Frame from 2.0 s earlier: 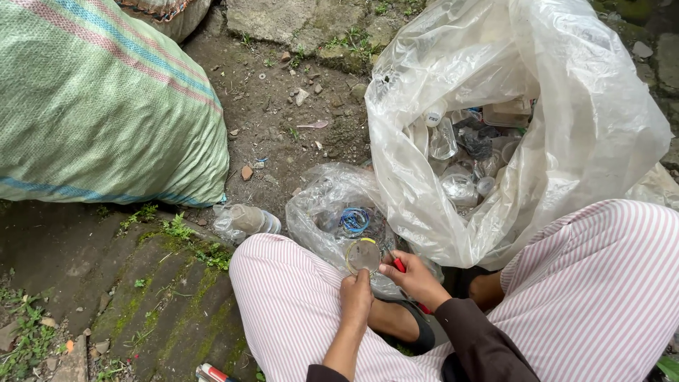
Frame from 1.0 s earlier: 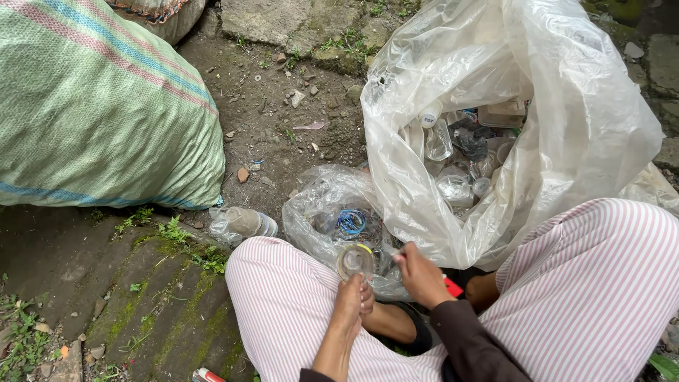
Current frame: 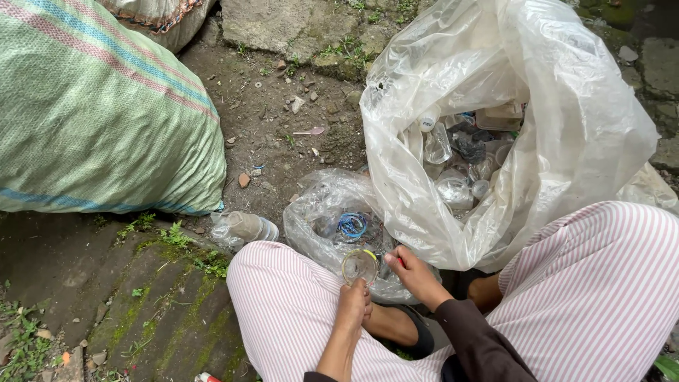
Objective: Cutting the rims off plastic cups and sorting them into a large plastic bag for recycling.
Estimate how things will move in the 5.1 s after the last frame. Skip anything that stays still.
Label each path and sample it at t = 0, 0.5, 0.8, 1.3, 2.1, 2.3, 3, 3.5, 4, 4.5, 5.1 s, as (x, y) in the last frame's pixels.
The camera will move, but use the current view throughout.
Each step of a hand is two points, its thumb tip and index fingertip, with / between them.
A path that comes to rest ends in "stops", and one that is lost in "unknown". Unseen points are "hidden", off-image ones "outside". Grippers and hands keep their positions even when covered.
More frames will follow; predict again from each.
red utility knife: (408, 273) (406, 279) (406, 284) (402, 280) (437, 271) (410, 291) (420, 279) (411, 277) (405, 279) (408, 279) (411, 281)
left hand: (361, 280)/(366, 293) (355, 267)/(366, 280) (356, 274)/(360, 283) (366, 276)/(371, 288) (365, 283)/(366, 293) (356, 275)/(364, 285) (363, 275)/(359, 286) (368, 279)/(357, 288) (369, 279)/(362, 291) (367, 276)/(367, 286) (358, 276)/(363, 284)
right hand: (388, 259)/(390, 265) (384, 273)/(383, 277) (376, 282)/(382, 281) (380, 274)/(388, 277) (401, 258)/(409, 263) (381, 288)/(386, 289) (390, 270)/(397, 275) (381, 276)/(389, 277) (384, 276)/(384, 280) (385, 274)/(385, 277) (381, 277)/(391, 277)

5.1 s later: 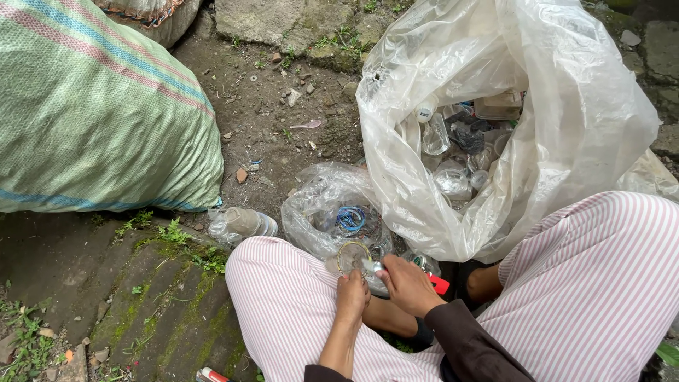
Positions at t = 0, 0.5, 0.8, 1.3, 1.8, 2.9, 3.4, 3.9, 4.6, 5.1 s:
clear plastic cup with yellow-edged rim: (350, 260) (359, 258) (350, 255) (363, 264) (353, 252) (359, 254) (350, 252) (364, 260) (356, 252) (350, 256)
red utility knife: (408, 276) (405, 276) (404, 280) (423, 265) (407, 274) (402, 279) (404, 276) (417, 267) (401, 283) (405, 276)
left hand: (356, 272)/(361, 280) (376, 263)/(381, 290) (355, 266)/(368, 282) (366, 276)/(369, 288) (356, 264)/(369, 273) (362, 263)/(373, 275) (357, 262)/(366, 270) (364, 272)/(370, 281) stops
right hand: (378, 272)/(388, 273) (380, 265)/(382, 271) (383, 272)/(386, 276) (399, 248)/(402, 255) (390, 257)/(389, 268) (382, 262)/(381, 263) (379, 271)/(385, 274) (394, 253)/(394, 260) (380, 274)/(383, 277) (379, 271)/(384, 272)

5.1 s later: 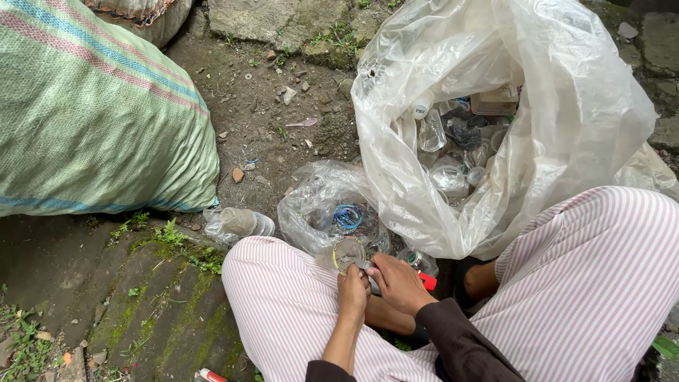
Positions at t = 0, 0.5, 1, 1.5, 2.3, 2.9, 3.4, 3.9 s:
clear plastic cup with yellow-edged rim: (343, 255) (337, 253) (332, 253) (335, 254) (349, 253) (349, 248) (355, 262) (360, 253)
red utility knife: (398, 274) (396, 283) (405, 278) (407, 280) (404, 266) (405, 277) (437, 261) (401, 272)
left hand: (353, 266)/(359, 278) (356, 271)/(366, 278) (351, 266)/(360, 281) (351, 267)/(361, 280) (353, 263)/(357, 276) (357, 262)/(361, 275) (363, 275)/(359, 286) (370, 262)/(376, 281)
right hand: (371, 269)/(376, 270) (371, 269)/(377, 278) (374, 271)/(381, 270) (376, 275)/(383, 276) (391, 247)/(385, 265) (377, 273)/(386, 278) (411, 238)/(415, 249) (377, 261)/(380, 262)

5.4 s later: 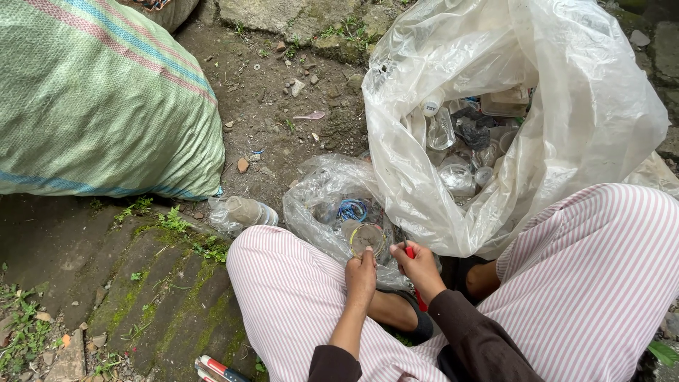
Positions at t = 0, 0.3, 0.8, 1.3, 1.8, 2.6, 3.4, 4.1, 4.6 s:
clear plastic cup with yellow-edged rim: (365, 239) (367, 239) (365, 238) (362, 235) (351, 238) (357, 244) (350, 244) (354, 249) (365, 247)
red utility knife: (414, 264) (407, 267) (410, 264) (420, 261) (408, 276) (411, 259) (403, 275) (411, 266) (402, 272)
left hand: (369, 251)/(376, 270) (372, 250)/(377, 270) (369, 251)/(375, 269) (371, 249)/(376, 267) (358, 248)/(366, 262) (362, 257)/(368, 271) (359, 250)/(363, 267) (362, 261)/(362, 272) (379, 254)/(379, 276)
right hand: (394, 250)/(392, 254) (383, 259)/(384, 258) (386, 254)/(385, 254) (400, 245)/(399, 248) (381, 262)/(387, 270) (390, 240)/(392, 251) (378, 263)/(386, 271) (386, 249)/(389, 263) (380, 254)/(383, 260)

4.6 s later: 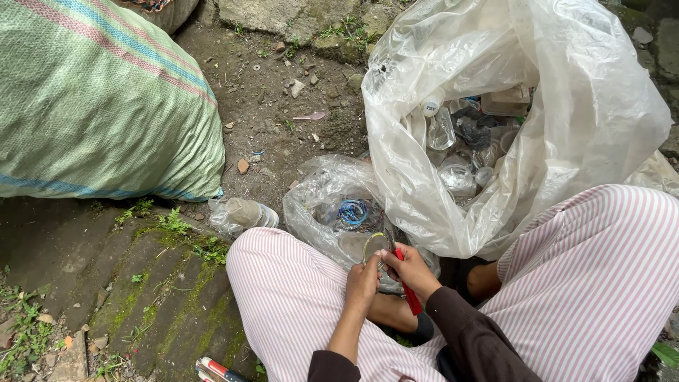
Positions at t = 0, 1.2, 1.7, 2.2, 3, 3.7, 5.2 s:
clear plastic cup with yellow-edged rim: (367, 247) (371, 243) (354, 243) (357, 250) (350, 251) (350, 246) (355, 245)
red utility knife: (404, 273) (409, 264) (403, 272) (421, 271) (413, 273) (402, 278) (406, 274)
left hand: (381, 254)/(381, 277) (376, 254)/(380, 271) (357, 253)/(363, 265) (363, 263)/(353, 275) (354, 264)/(357, 269) (361, 255)/(371, 274) (358, 259)/(365, 270)

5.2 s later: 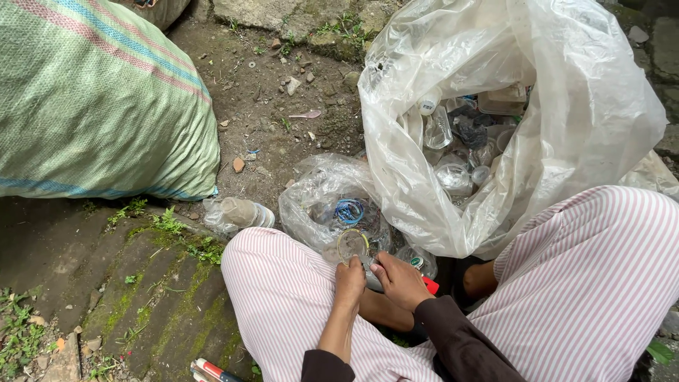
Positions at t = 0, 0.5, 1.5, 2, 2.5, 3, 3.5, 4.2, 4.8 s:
clear plastic cup with yellow-edged rim: (351, 245) (352, 253) (357, 258) (363, 247) (357, 246) (350, 239) (350, 247) (364, 249) (363, 244)
red utility knife: (402, 274) (427, 259) (421, 260) (398, 277) (396, 284) (404, 278) (404, 277) (405, 264) (403, 267)
left hand: (355, 258)/(362, 270) (352, 264)/(357, 276) (365, 269)/(367, 284) (368, 257)/(375, 278) (365, 258)/(366, 269) (358, 254)/(368, 267) (367, 270)/(366, 276) (369, 263)/(373, 278) (371, 252)/(376, 266)
right hand: (375, 264)/(381, 270) (404, 237)/(405, 247) (404, 242)/(407, 255) (376, 259)/(378, 263) (380, 254)/(370, 260) (376, 269)/(381, 272) (378, 266)/(384, 270) (379, 255)/(385, 254) (380, 259)/(383, 267)

